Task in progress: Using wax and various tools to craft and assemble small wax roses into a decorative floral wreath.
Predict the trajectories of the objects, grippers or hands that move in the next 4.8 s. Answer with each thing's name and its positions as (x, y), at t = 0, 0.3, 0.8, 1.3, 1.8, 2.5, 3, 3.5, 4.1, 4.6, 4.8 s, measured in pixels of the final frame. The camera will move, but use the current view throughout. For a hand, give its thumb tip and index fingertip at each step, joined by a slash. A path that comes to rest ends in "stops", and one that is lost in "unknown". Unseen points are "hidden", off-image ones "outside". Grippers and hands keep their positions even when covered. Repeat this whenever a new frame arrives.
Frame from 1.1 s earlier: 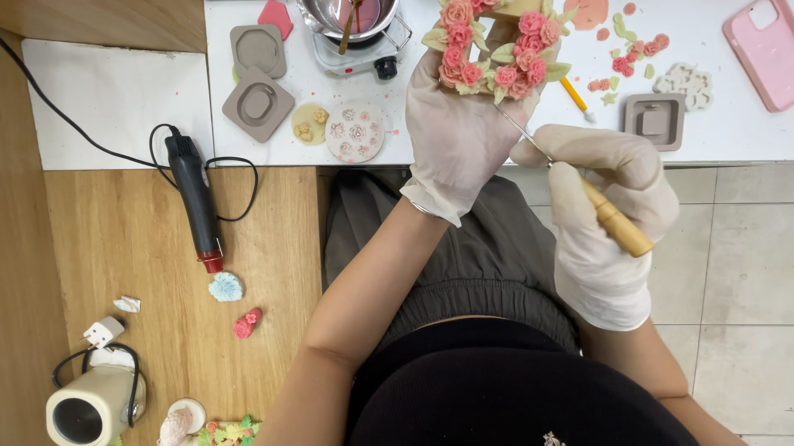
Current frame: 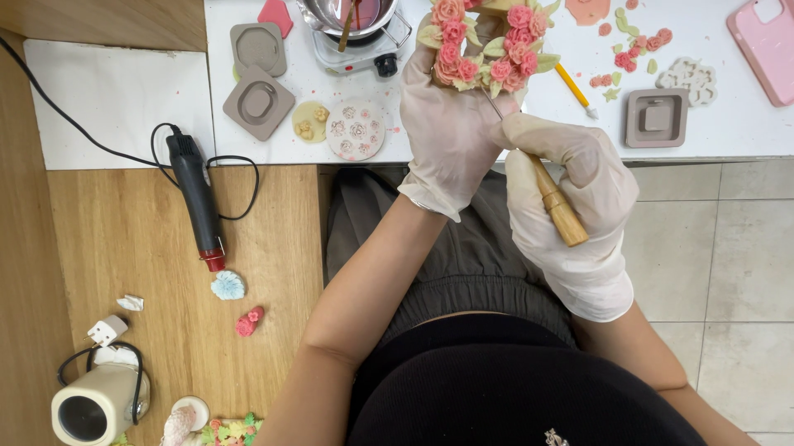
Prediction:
wooden-handled needle tool: (541, 178) (536, 175) (533, 173) (534, 173) (537, 174) (533, 171) (530, 173) stops
left hand: (472, 61)/(471, 28) (445, 51)/(465, 19) (456, 56)/(464, 27) (509, 79)/(475, 31) (514, 79)/(474, 35) (507, 74)/(472, 32) stops
right hand: (522, 147)/(524, 143) (518, 148)/(514, 144) (514, 144)/(510, 140) (514, 145)/(511, 139) (515, 145)/(508, 140) (512, 143)/(508, 134) (510, 143)/(505, 134) (504, 146)/(501, 135) stops

